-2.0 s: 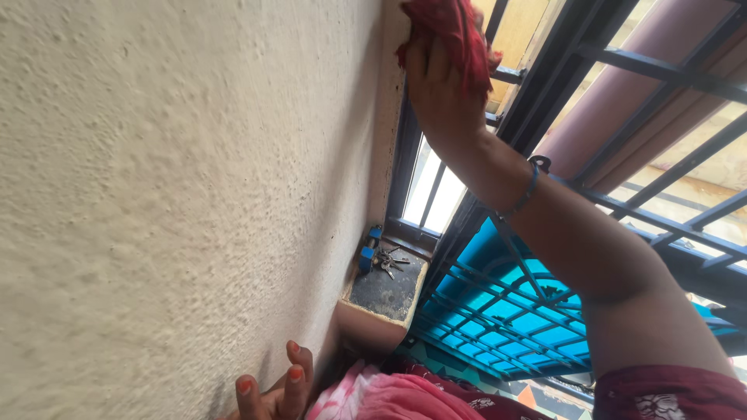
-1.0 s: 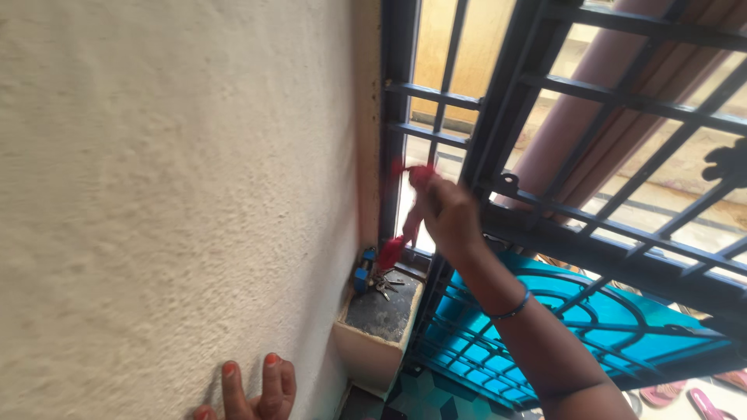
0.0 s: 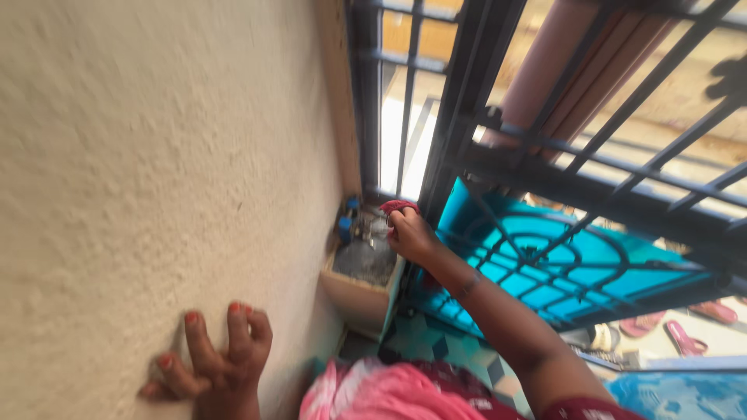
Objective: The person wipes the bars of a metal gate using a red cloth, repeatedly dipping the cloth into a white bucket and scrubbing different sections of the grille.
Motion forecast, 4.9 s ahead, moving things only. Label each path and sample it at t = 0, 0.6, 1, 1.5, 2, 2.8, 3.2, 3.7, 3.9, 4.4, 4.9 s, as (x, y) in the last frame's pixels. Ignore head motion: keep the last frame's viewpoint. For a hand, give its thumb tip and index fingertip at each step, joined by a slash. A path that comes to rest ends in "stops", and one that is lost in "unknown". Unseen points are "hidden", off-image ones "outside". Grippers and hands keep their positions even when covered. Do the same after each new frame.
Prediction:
red cloth: (397, 210) (487, 61) (483, 118) (547, 150) (462, 170) (488, 118) (506, 194) (483, 148) (481, 148) (514, 184) (517, 231)
left hand: (242, 312)/(233, 299) (278, 291)/(258, 277) (438, 179)/(452, 143) (361, 175)/(361, 136) (280, 249)/(285, 223) (265, 337)/(260, 326) (253, 343)/(241, 329) (227, 351)/(203, 337) (232, 357)/(208, 344) (269, 358)/(248, 346) (270, 357)/(250, 341)
right hand: (392, 230)/(389, 217) (440, 82)/(454, 45) (459, 148)/(457, 117) (510, 170)/(530, 137) (459, 167)/(480, 144) (482, 117)/(481, 97) (510, 183)/(512, 171) (497, 162)/(502, 139) (489, 156)/(491, 135) (495, 170)/(500, 156) (500, 239)/(499, 225)

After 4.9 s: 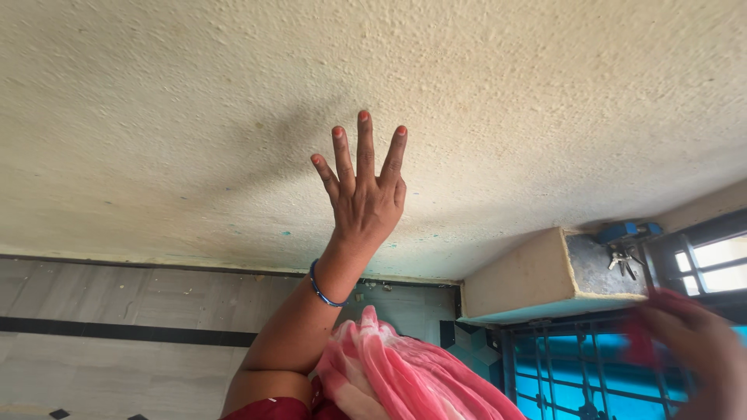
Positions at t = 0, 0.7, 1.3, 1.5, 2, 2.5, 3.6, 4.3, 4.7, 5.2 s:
red cloth: (654, 327) (415, 176) (399, 216) (388, 239) (448, 195) (426, 218) (457, 229) (437, 223) (444, 237) (464, 214)
left hand: (390, 165)/(402, 129) (413, 218)/(383, 152) (354, 193)/(363, 175) (376, 198)/(393, 188) (339, 206)/(356, 189) (384, 198)/(390, 192) (432, 239)/(437, 185) (409, 233)/(411, 192) (453, 250)/(451, 210) (441, 255)/(435, 216)
right hand: (627, 313)/(639, 305) (426, 190)/(425, 158) (447, 210)/(458, 186) (443, 226)/(449, 191) (480, 193)/(479, 183) (477, 207)/(464, 169) (466, 198)/(468, 185) (519, 223)/(534, 185) (446, 269)/(447, 203) (477, 202)/(490, 176)

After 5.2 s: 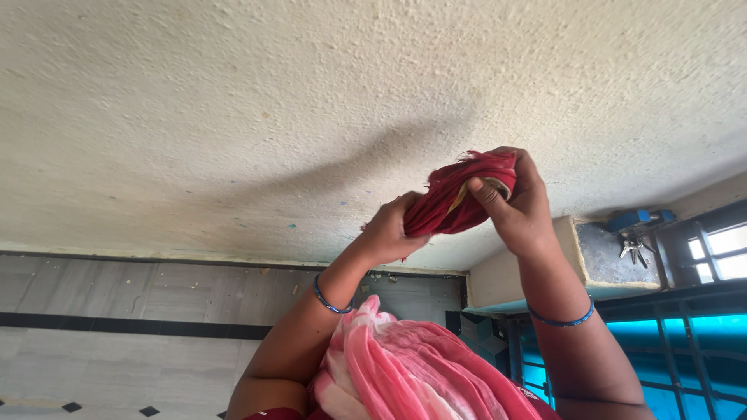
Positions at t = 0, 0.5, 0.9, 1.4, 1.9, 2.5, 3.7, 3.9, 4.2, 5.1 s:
red cloth: (459, 194) (420, 204) (418, 188) (375, 180) (375, 167) (388, 164) (556, 187) (557, 191) (546, 191) (542, 186)
small white plastic bucket with spout: hidden hidden hidden hidden hidden (590, 171) (554, 171) stops
left hand: (433, 235)/(429, 195) (412, 216)/(413, 182) (424, 217)/(425, 170) (368, 190)/(387, 185) (370, 168)/(400, 166) (385, 170)/(412, 164) (465, 193)/(472, 154) (462, 193)/(470, 157) (462, 194)/(470, 162) (532, 163)/(548, 141)
right hand: (473, 183)/(489, 155) (429, 228)/(445, 151) (435, 180)/(456, 142) outside unknown

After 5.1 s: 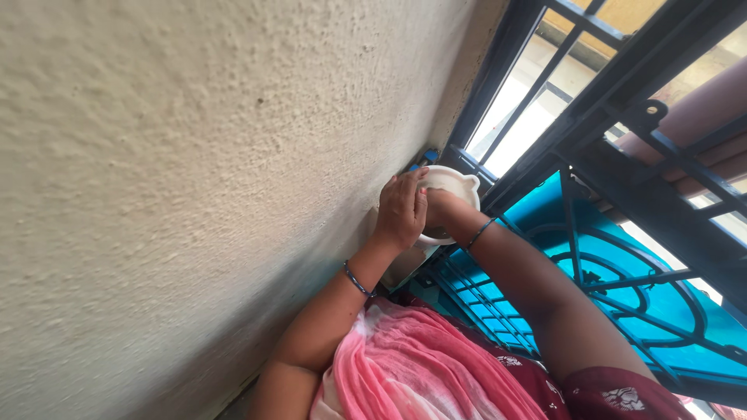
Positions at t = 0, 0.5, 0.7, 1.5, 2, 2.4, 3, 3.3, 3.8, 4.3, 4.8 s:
red cloth: (439, 201) (436, 203) (446, 187) (426, 219) (444, 187) (444, 190) (444, 192) (435, 196) (452, 178) (444, 191) (438, 201)
left hand: (422, 191)/(424, 168) (419, 190)/(420, 158) (417, 191)/(419, 158) (425, 195)/(412, 156) (415, 192)/(406, 153) (427, 198)/(415, 154) (428, 193)/(423, 158) stops
right hand: (409, 215)/(403, 205) (454, 181)/(456, 181) (468, 155)/(468, 158) (421, 204)/(421, 187) (469, 151)/(459, 146) (411, 218)/(409, 214) (463, 164)/(455, 162) (442, 177)/(440, 169) (471, 145)/(465, 142) (427, 198)/(427, 191) (441, 178)/(440, 173)

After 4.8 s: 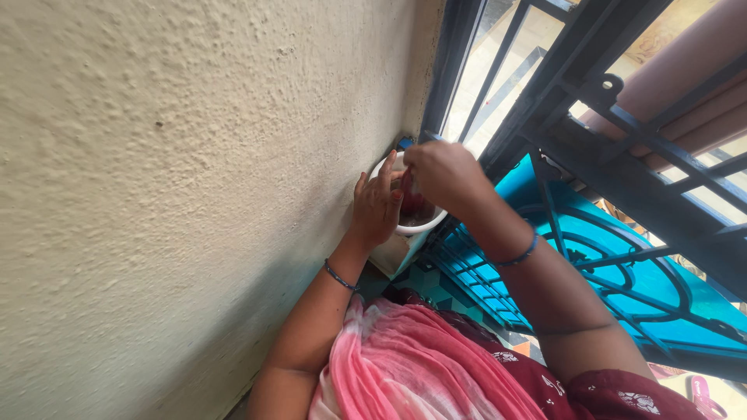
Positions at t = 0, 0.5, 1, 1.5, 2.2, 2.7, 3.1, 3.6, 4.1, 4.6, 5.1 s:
red cloth: (412, 196) (412, 187) (412, 177) (409, 199) (409, 193) (408, 189) (420, 184) (410, 181) (412, 180) (411, 188) (402, 195)
left hand: (398, 192)/(392, 153) (401, 196)/(394, 154) (420, 204)/(406, 169) (404, 200)/(401, 187) (388, 198)/(395, 168) (418, 210)/(401, 161) (406, 196)/(401, 176) (405, 187)/(398, 164) (398, 192)/(399, 172) (404, 199)/(394, 195) (404, 203)/(394, 196)
right hand: (411, 172)/(411, 167) (389, 211)/(380, 202) (424, 135)/(419, 133) (417, 191)/(413, 170) (395, 209)/(392, 203) (419, 177)/(412, 164) (445, 176)/(432, 160) (416, 218)/(414, 171) (412, 203)/(414, 152) (398, 210)/(400, 174) (400, 188)/(394, 174)

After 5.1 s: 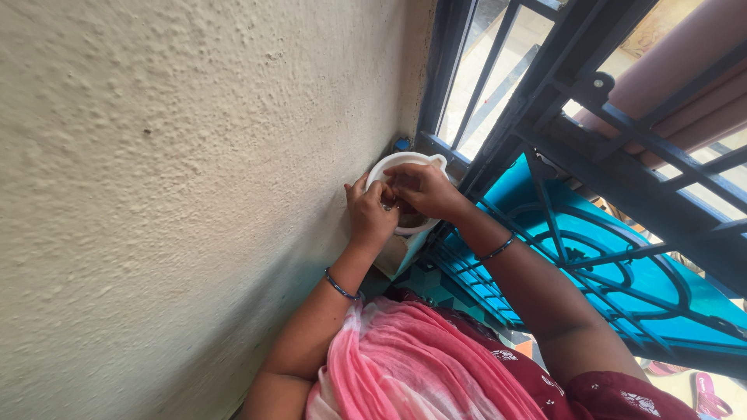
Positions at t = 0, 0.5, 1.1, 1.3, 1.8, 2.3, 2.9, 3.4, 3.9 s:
red cloth: (397, 196) (397, 200) (395, 197) (406, 193) (409, 181) (407, 179) (399, 189) (398, 186) (413, 153)
left hand: (399, 204)/(389, 197) (409, 204)/(388, 212) (407, 204)/(388, 183) (400, 205)/(401, 170) (410, 201)/(397, 170) (401, 194)/(398, 174) (386, 193)/(388, 190) (388, 195)/(388, 194) (414, 189)/(390, 142)
right hand: (394, 189)/(388, 175) (391, 173)/(396, 185) (395, 158)/(394, 172) (413, 147)/(393, 141) (434, 136)/(393, 160) (405, 215)/(385, 166) (403, 203)/(401, 172) (402, 211)/(403, 176) (409, 138)/(402, 126)

